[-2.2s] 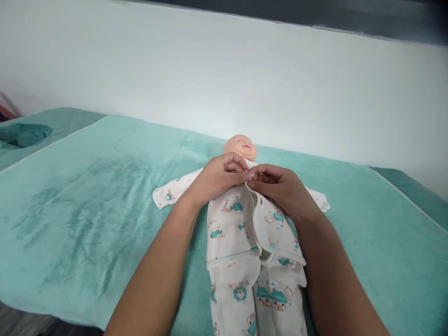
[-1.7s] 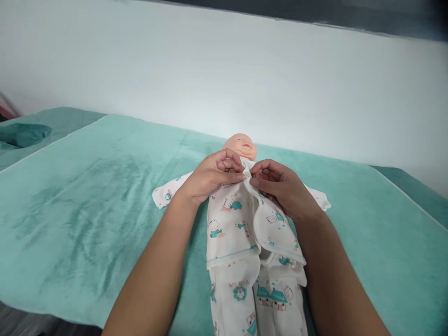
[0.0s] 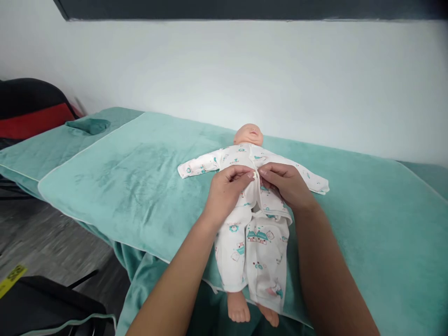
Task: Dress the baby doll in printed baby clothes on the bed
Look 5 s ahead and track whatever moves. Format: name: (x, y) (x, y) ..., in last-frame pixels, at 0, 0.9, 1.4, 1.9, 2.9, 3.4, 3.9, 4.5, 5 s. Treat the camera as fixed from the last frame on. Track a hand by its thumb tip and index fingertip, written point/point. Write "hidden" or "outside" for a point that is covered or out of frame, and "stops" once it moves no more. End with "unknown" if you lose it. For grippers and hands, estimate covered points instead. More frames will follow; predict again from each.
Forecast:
printed baby shirt: (253, 181) (250, 180) (248, 179) stops
left hand: (255, 174)/(256, 176) (254, 181)/(256, 178) (250, 178)/(254, 175) (251, 175)/(248, 169) (184, 172)/(183, 163) (174, 164)/(178, 159) unknown
right hand: (259, 172)/(260, 181) (254, 182)/(257, 175) (254, 181)/(257, 174) (253, 181)/(256, 175) (294, 174)/(296, 168) (324, 178)/(321, 177) (314, 173)/(309, 166) (256, 154)/(250, 152) (265, 177)/(255, 164)

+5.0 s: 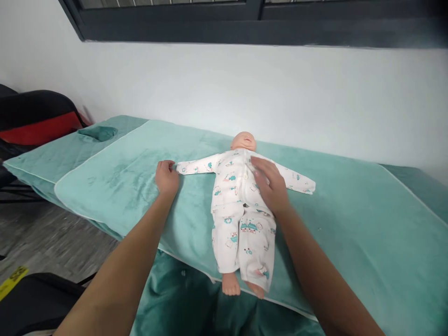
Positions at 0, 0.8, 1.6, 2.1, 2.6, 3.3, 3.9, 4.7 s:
baby doll: (243, 194) (245, 197) (245, 194) (245, 194) (245, 194) (245, 194) (245, 194) (248, 177)
printed baby shirt: (242, 180) (244, 178) (244, 178) (244, 178) (244, 178) (244, 178) (244, 178) (250, 163)
printed baby pants: (244, 243) (245, 232) (243, 244) (243, 245) (245, 245) (247, 241) (245, 253) (249, 217)
left hand: (172, 170)/(175, 164) (230, 277)/(227, 249) (216, 296)/(220, 272) (214, 288)/(227, 267) (239, 298)/(242, 281) (253, 287)/(256, 281) (227, 292)/(231, 287) (237, 164)/(236, 160)
right hand: (255, 177)/(247, 167) (240, 273)/(234, 271) (240, 304)/(233, 308) (239, 301)/(232, 303) (261, 303)/(268, 285) (275, 299)/(272, 303) (274, 332)/outside (273, 168)/(268, 169)

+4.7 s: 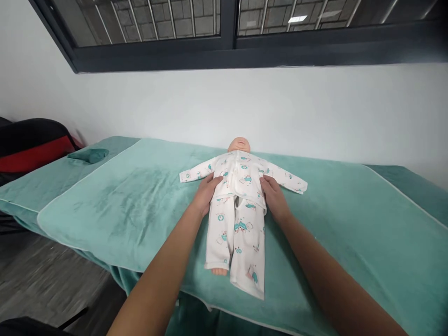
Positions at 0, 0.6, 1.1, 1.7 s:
printed baby pants: (237, 241) (237, 241) (232, 227) (220, 236)
left hand: (225, 178)/(225, 174) (219, 226)/(217, 210) (216, 275)/(212, 255) (204, 266)/(209, 256)
right hand: (261, 179)/(257, 180) (258, 198)/(267, 212) (228, 265)/(225, 264) (225, 282)/(218, 285)

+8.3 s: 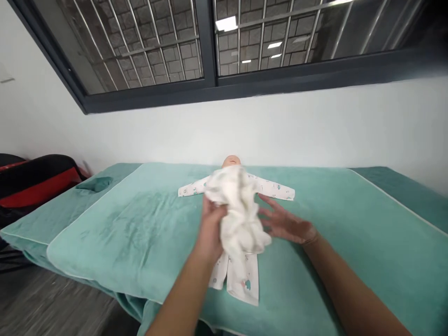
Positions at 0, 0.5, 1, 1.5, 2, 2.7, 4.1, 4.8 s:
printed baby shirt: (262, 187) (262, 187) (262, 187) (222, 188) stops
crumpled cream baby garment: (237, 213) (259, 208) (277, 204) stops
left hand: (230, 205)/(221, 187) (237, 186)/(241, 178) (229, 174)/(231, 170) (222, 174)/(228, 169) (222, 174)/(228, 169) (227, 182)/(229, 182) (225, 192)/(228, 179) (228, 194)/(227, 192)

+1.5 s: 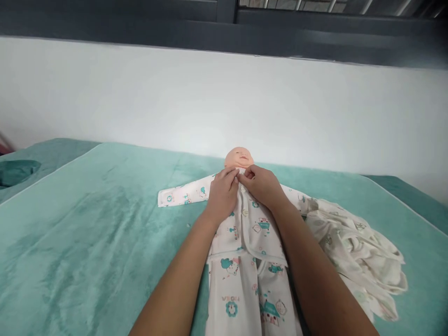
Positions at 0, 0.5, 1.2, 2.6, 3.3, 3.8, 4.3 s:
left hand: (236, 180)/(242, 171) (235, 180)/(244, 171) (248, 196)/(249, 195) (250, 219)/(254, 195) (253, 220)/(250, 215) (258, 214)/(252, 214) (255, 210)/(248, 213)
right hand: (240, 176)/(247, 183) (253, 168)/(253, 173) (258, 194)/(252, 195) (261, 206)/(252, 201) (253, 209)/(253, 212) (254, 205)/(255, 209) (259, 210)/(258, 213)

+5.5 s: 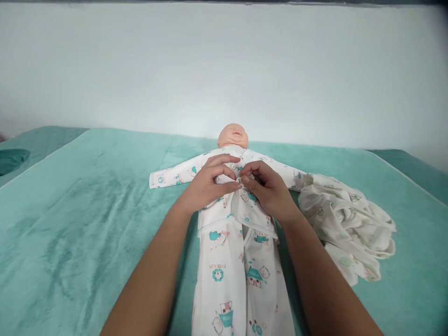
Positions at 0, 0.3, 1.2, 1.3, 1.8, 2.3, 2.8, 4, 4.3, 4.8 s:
baby doll: (237, 212) (237, 212) (237, 212) (237, 212) (237, 212) (239, 209) (255, 212) (232, 209) (232, 208) (223, 202)
printed baby shirt: (238, 194) (238, 195) (263, 190) (269, 188) (276, 196) (266, 173) (214, 195) (274, 196) (275, 197) (274, 193)
left hand: (242, 186)/(235, 187) (243, 188)/(233, 188) (210, 163)/(217, 157) (208, 162)/(214, 157) (188, 166)/(193, 159) (190, 166)/(194, 165) (179, 172)/(189, 162) (182, 172)/(188, 153) (254, 167)/(257, 164) (246, 153)/(250, 152)
right hand: (241, 178)/(241, 177) (244, 178)/(243, 178) (263, 168)/(266, 171) (270, 168)/(273, 172) (303, 173)/(303, 171) (200, 175)/(203, 172) (222, 155)/(217, 146) (277, 168)/(271, 160) (276, 166)/(273, 160) (286, 164)/(285, 158)

